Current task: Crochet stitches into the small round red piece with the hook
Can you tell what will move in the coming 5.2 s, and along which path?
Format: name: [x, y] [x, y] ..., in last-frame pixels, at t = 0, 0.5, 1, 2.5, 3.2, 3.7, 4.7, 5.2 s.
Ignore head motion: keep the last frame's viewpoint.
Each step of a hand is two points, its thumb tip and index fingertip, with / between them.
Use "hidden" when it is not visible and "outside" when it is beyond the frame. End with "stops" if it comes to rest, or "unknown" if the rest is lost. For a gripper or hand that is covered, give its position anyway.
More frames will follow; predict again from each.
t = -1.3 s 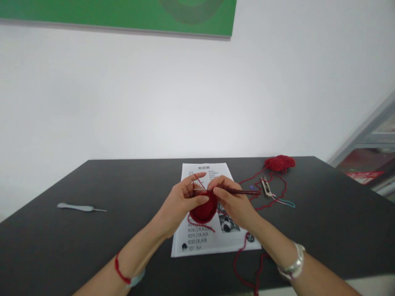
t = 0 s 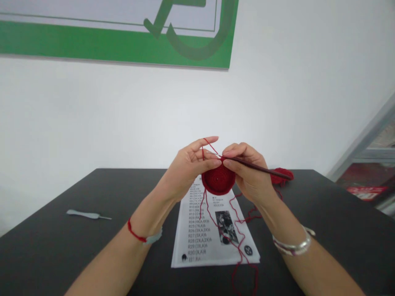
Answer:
small round red crochet piece: [218, 177] [210, 171] [208, 173] [204, 176] [200, 164] [202, 164] [200, 174] [195, 182]
dark red-handled crochet hook: [254, 167] [248, 167] [256, 161] [239, 185] [243, 188] [259, 173] [256, 162] [261, 165]
left hand: [224, 163]/[219, 139] [217, 160]/[211, 141] [216, 160]/[208, 142] [215, 162]/[211, 145] [205, 155]/[198, 129] [206, 159]/[210, 137] [212, 162]/[209, 141] [210, 175]/[216, 155]
right hand: [223, 163]/[229, 159] [220, 159]/[222, 158] [228, 158]/[234, 160] [217, 172]/[213, 177] [221, 171]/[221, 178] [229, 168]/[233, 172] [230, 162]/[236, 162] [235, 174]/[242, 169]

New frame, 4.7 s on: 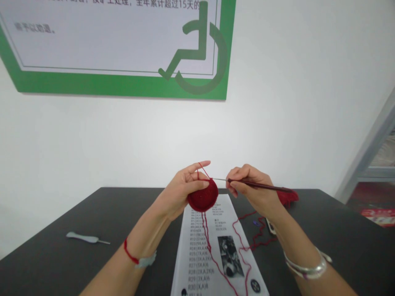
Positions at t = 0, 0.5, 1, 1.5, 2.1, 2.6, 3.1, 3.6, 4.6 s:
small round red crochet piece: [202, 195] [198, 203] [209, 190] [206, 192] [208, 189] [208, 195] [205, 187] [204, 186] [203, 194]
dark red-handled crochet hook: [253, 184] [257, 187] [251, 180] [257, 190] [244, 219] [239, 203] [248, 192] [247, 210] [254, 187]
left hand: [213, 183]/[211, 163] [212, 196]/[217, 177] [217, 183]/[212, 164] [215, 181]/[209, 163] [211, 178]/[208, 162] [218, 184]/[212, 163] [210, 176]/[202, 154] [205, 179]/[210, 159] [212, 182]/[210, 161]
right hand: [230, 184]/[235, 184] [234, 195]/[241, 191] [231, 178]/[236, 179] [228, 185]/[234, 188] [223, 193]/[222, 202] [219, 192]/[216, 197] [223, 185]/[226, 190] [225, 194]/[226, 205] [228, 184]/[234, 184]

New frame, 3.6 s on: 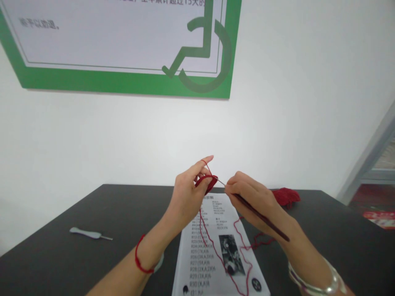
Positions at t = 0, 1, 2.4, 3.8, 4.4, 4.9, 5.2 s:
small round red crochet piece: [208, 184] [207, 193] [209, 191] [207, 185] [213, 191] [208, 194] [203, 197]
dark red-handled crochet hook: [252, 209] [259, 187] [261, 191] [251, 191] [247, 179] [252, 187] [259, 185]
left hand: [208, 177]/[214, 158] [216, 180]/[214, 159] [219, 180]/[215, 161] [213, 175]/[207, 155] [218, 180]/[216, 159] [217, 182]/[215, 162] [215, 187]/[218, 166]
right hand: [230, 193]/[230, 204] [232, 183]/[238, 183] [231, 185]/[237, 188] [226, 183]/[229, 186] [230, 178]/[235, 182] [227, 184]/[231, 185] [233, 188]/[240, 187]

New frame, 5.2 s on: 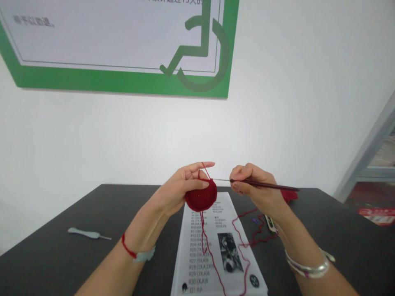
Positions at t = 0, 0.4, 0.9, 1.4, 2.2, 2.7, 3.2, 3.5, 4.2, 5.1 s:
small round red crochet piece: [201, 196] [200, 203] [212, 189] [211, 190] [209, 190] [206, 183] [206, 184] [207, 188] [209, 190] [202, 196]
dark red-handled crochet hook: [256, 183] [256, 184] [258, 179] [260, 193] [231, 209] [255, 200] [257, 194] [257, 182] [247, 187] [252, 180]
left hand: [213, 185]/[216, 165] [215, 196]/[222, 178] [219, 180]/[215, 163] [219, 178]/[214, 163] [219, 179]/[214, 162] [210, 178]/[214, 157] [210, 180]/[214, 160] [214, 180]/[212, 160] [217, 180]/[215, 162] [215, 188]/[219, 171]
right hand: [231, 186]/[238, 185] [239, 190]/[245, 188] [234, 177]/[240, 180] [229, 184]/[232, 188] [220, 188]/[217, 196] [228, 188]/[231, 196] [230, 186]/[234, 194] [231, 181]/[240, 184] [223, 183]/[226, 185] [236, 183]/[242, 184]

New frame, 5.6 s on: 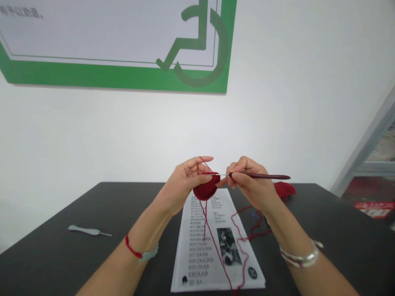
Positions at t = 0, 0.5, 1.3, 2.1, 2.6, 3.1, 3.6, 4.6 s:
small round red crochet piece: [206, 187] [205, 184] [206, 185] [202, 177] [209, 183] [203, 185] [197, 194] [205, 184]
dark red-handled crochet hook: [253, 176] [254, 187] [237, 193] [237, 197] [241, 172] [247, 177] [254, 177] [251, 189]
left hand: [215, 176]/[214, 160] [214, 173]/[210, 158] [216, 174]/[210, 157] [205, 170]/[202, 152] [213, 174]/[211, 154] [211, 174]/[210, 158] [209, 185]/[217, 170] [213, 173]/[210, 157]
right hand: [232, 174]/[237, 176] [224, 179]/[230, 183] [217, 181]/[216, 185] [218, 182]/[219, 187] [225, 170]/[230, 175] [225, 175]/[229, 177] [233, 180]/[240, 180] [223, 179]/[227, 183]

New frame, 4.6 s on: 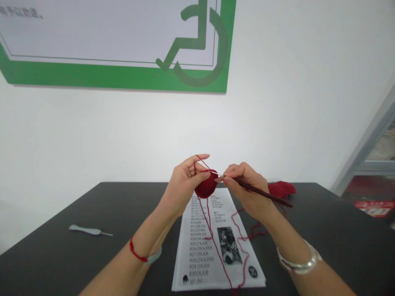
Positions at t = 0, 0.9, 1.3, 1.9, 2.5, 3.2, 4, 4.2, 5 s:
dark red-handled crochet hook: [252, 188] [238, 199] [248, 194] [229, 201] [255, 178] [244, 171] [256, 183] [250, 196] [245, 194]
left hand: [213, 173]/[210, 157] [215, 173]/[208, 153] [207, 171]/[205, 151] [219, 175]/[212, 155] [212, 177]/[213, 161] [215, 175]/[212, 156] [215, 173]/[210, 157] [214, 172]/[209, 157] [211, 170]/[203, 150]
right hand: [223, 179]/[227, 183] [219, 182]/[217, 188] [223, 180]/[226, 187] [217, 182]/[218, 187] [231, 180]/[237, 179] [229, 170]/[233, 173] [227, 177]/[232, 179] [224, 181]/[226, 187] [222, 183]/[223, 188]

